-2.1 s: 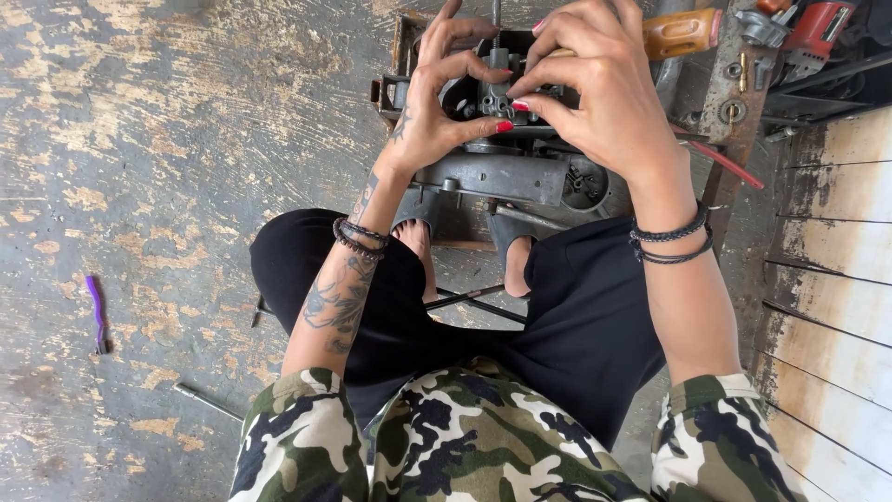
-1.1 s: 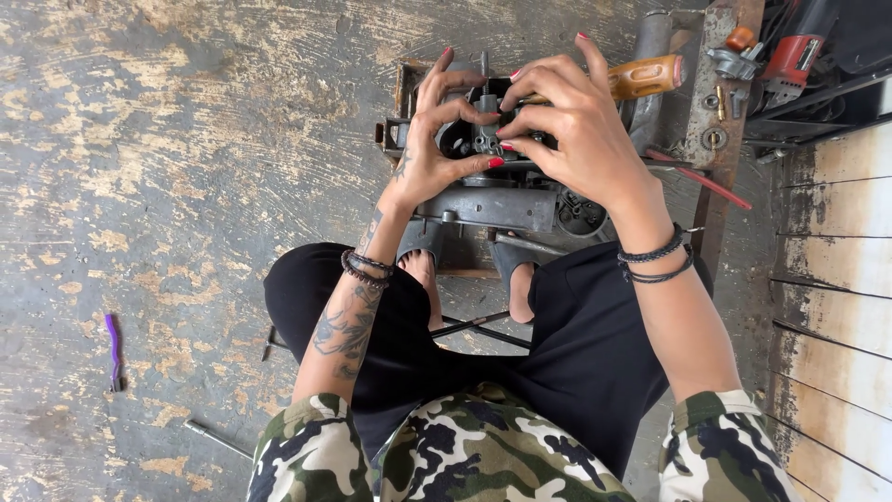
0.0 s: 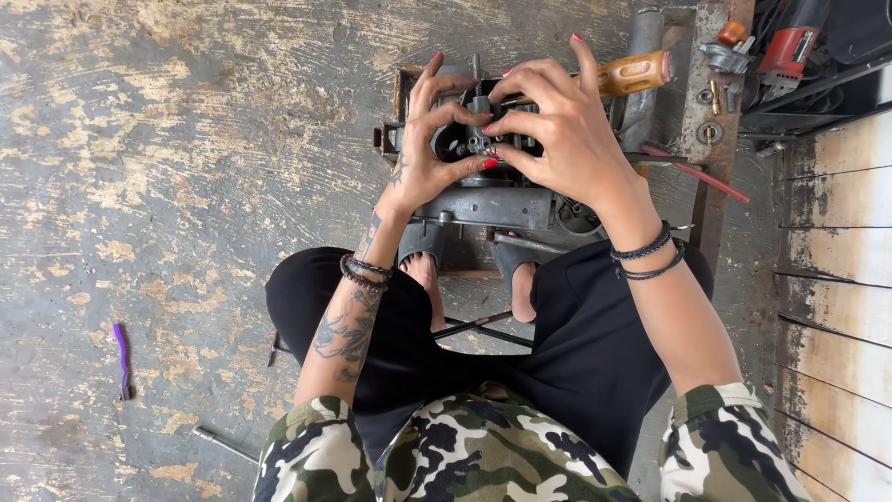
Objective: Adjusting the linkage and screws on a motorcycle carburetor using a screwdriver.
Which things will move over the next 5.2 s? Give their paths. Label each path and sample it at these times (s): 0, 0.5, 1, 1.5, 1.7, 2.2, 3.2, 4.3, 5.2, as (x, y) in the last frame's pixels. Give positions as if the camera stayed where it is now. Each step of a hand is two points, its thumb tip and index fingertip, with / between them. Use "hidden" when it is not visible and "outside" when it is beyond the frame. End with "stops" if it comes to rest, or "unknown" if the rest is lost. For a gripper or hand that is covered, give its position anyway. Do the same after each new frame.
yellow-handled screwdriver: (613, 78) (612, 79) (614, 80) (614, 79) (615, 80) (614, 79) (614, 78) (601, 59) (604, 73)
right hand: (489, 143)/(491, 132) (484, 150)/(493, 133) (488, 145)/(497, 132) (495, 142)/(498, 133) (498, 148)/(491, 134) (498, 136)/(495, 131) (499, 135)/(499, 130) (614, 58)/(632, 29) (577, 73)/(654, 3)

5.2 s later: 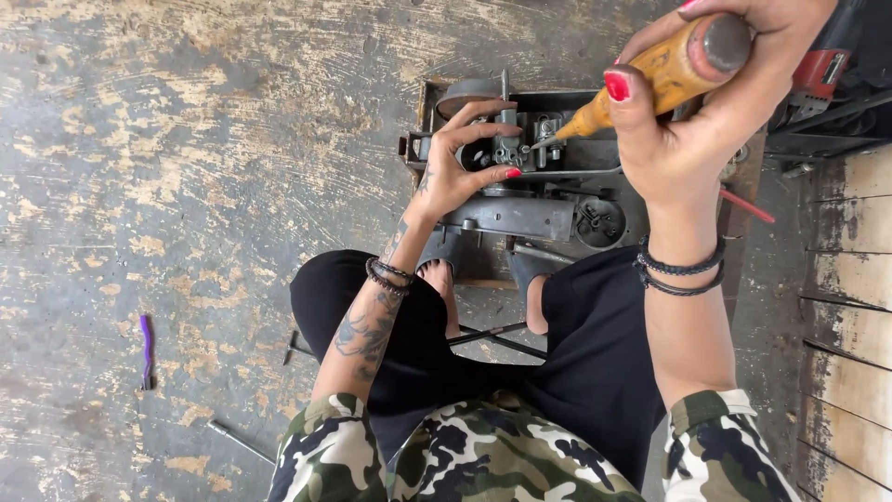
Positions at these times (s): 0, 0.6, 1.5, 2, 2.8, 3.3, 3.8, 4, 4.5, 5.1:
yellow-handled screwdriver: (644, 88) (620, 97) (556, 126) (567, 126) (589, 122) (580, 115) (570, 142) (576, 124) (565, 141) (564, 135)
right hand: (617, 87)/(697, 22) (568, 95)/(665, 35) (561, 127)/(530, 86) (618, 131)/(539, 69) (529, 136)/(559, 89) (538, 106)/(548, 69) (585, 126)/(570, 129) (605, 118)/(529, 90) (598, 144)/(525, 123) (590, 152)/(518, 104)

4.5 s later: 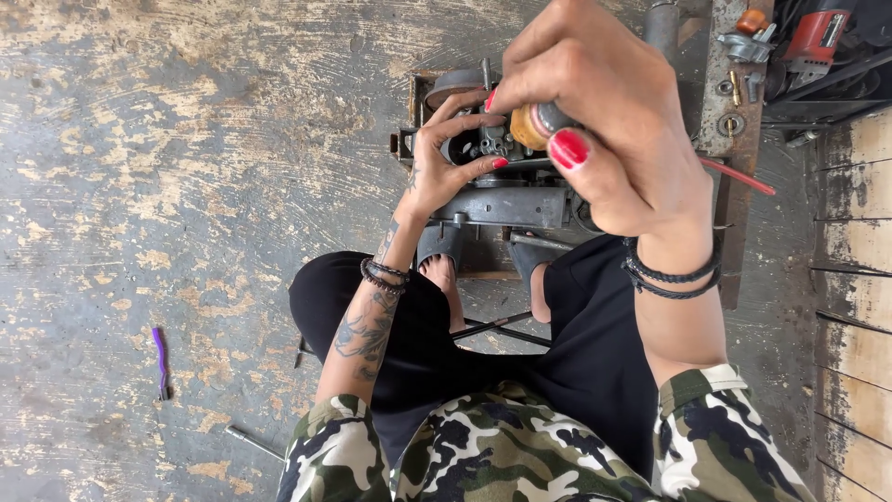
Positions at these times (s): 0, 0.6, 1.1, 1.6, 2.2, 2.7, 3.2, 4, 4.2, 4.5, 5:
yellow-handled screwdriver: (532, 124) (529, 119) (562, 92) (572, 120) (573, 99) (549, 101) (561, 90) (535, 104) (541, 87) (567, 90) (562, 125)
right hand: (561, 125)/(494, 109) (553, 134)/(484, 91) (535, 84)/(524, 64) (496, 129)/(534, 119) (514, 87)/(548, 65) (569, 88)/(528, 78) (584, 90)/(539, 58) (554, 106)/(510, 70) (557, 61)/(503, 21) (530, 102)/(515, 53) (482, 117)/(519, 94)

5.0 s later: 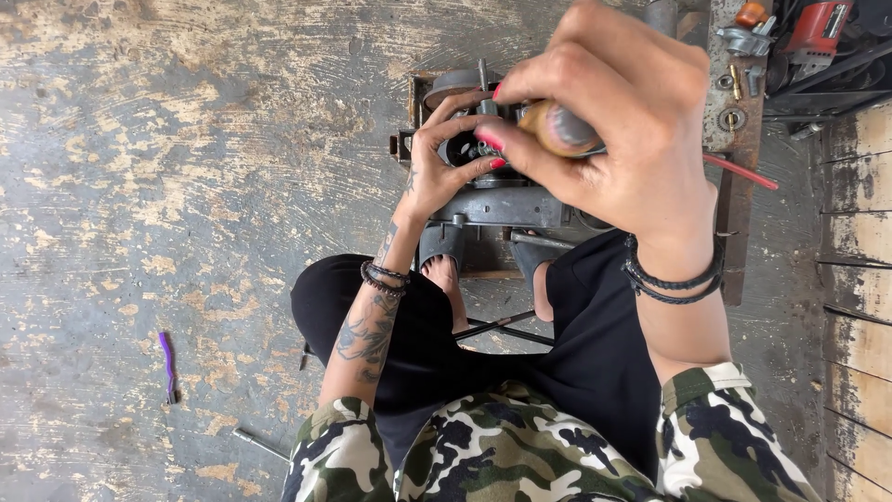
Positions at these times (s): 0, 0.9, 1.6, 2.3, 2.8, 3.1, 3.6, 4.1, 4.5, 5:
yellow-handled screwdriver: (552, 125) (544, 122) (522, 115) (529, 149) (539, 139) (525, 152) (531, 141) (518, 161) (555, 140) (524, 150)
left hand: (502, 159)/(497, 120) (504, 159)/(497, 118) (504, 158)/(498, 120) (504, 158)/(494, 123) (500, 159)/(495, 116) (502, 158)/(494, 122) (504, 160)/(494, 124) (502, 156)/(483, 103) (500, 158)/(499, 119) (501, 153)/(491, 121)
right hand: (471, 120)/(509, 95) (548, 125)/(489, 93) (535, 122)/(480, 89) (555, 175)/(483, 139) (502, 127)/(495, 117) (492, 168)/(474, 126) (517, 148)/(494, 133) (490, 179)/(448, 118) (489, 162)/(516, 142) (488, 164)/(482, 142)

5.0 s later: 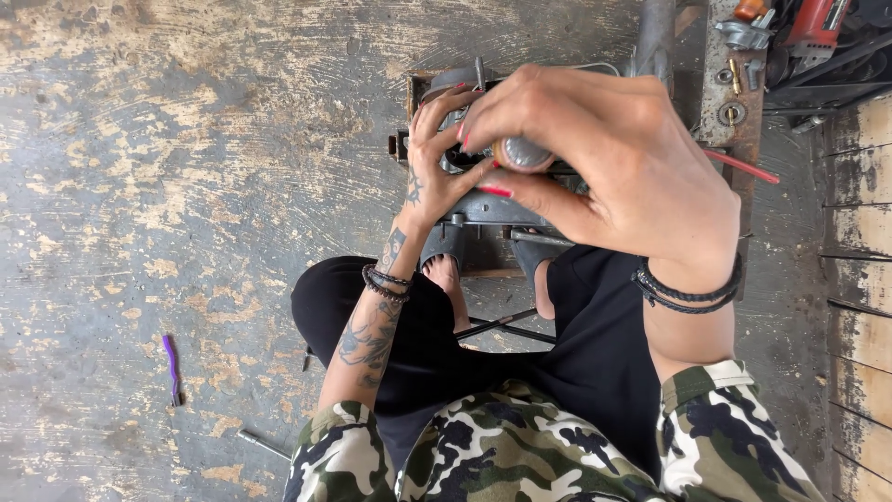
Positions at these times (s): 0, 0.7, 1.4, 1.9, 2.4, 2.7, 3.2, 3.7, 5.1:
yellow-handled screwdriver: (517, 152) (533, 143) (541, 132) (534, 138) (585, 121) (546, 120) (534, 129) (569, 103) hidden
right hand: (482, 166)/(476, 145) (507, 160)/(493, 145) (533, 162)/(499, 135) (502, 157)/(485, 127) (518, 132)/(541, 126) (523, 141)/(504, 113) (557, 166)/(484, 99) (523, 68)/(546, 89) (494, 114)/(478, 120)

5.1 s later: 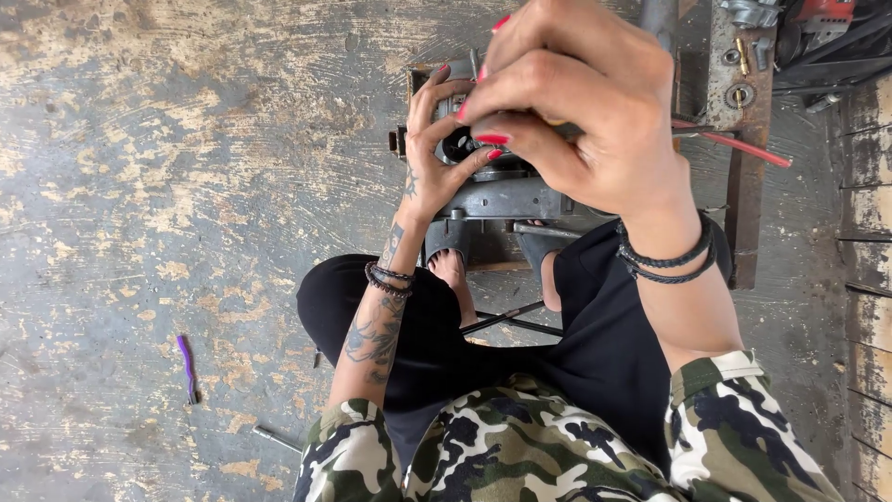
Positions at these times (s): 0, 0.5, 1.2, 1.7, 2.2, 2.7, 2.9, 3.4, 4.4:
yellow-handled screwdriver: hidden (552, 82) (570, 99) (513, 122) (526, 117) (539, 112) (534, 115) (519, 125) (530, 118)
right hand: (478, 104)/(465, 110) (483, 86)/(528, 31) (520, 49)/(555, 73) (471, 140)/(461, 93) (485, 125)/(458, 118) (481, 98)/(479, 103) (467, 107)/(436, 97) (478, 146)/(456, 70) (460, 133)/(482, 119)

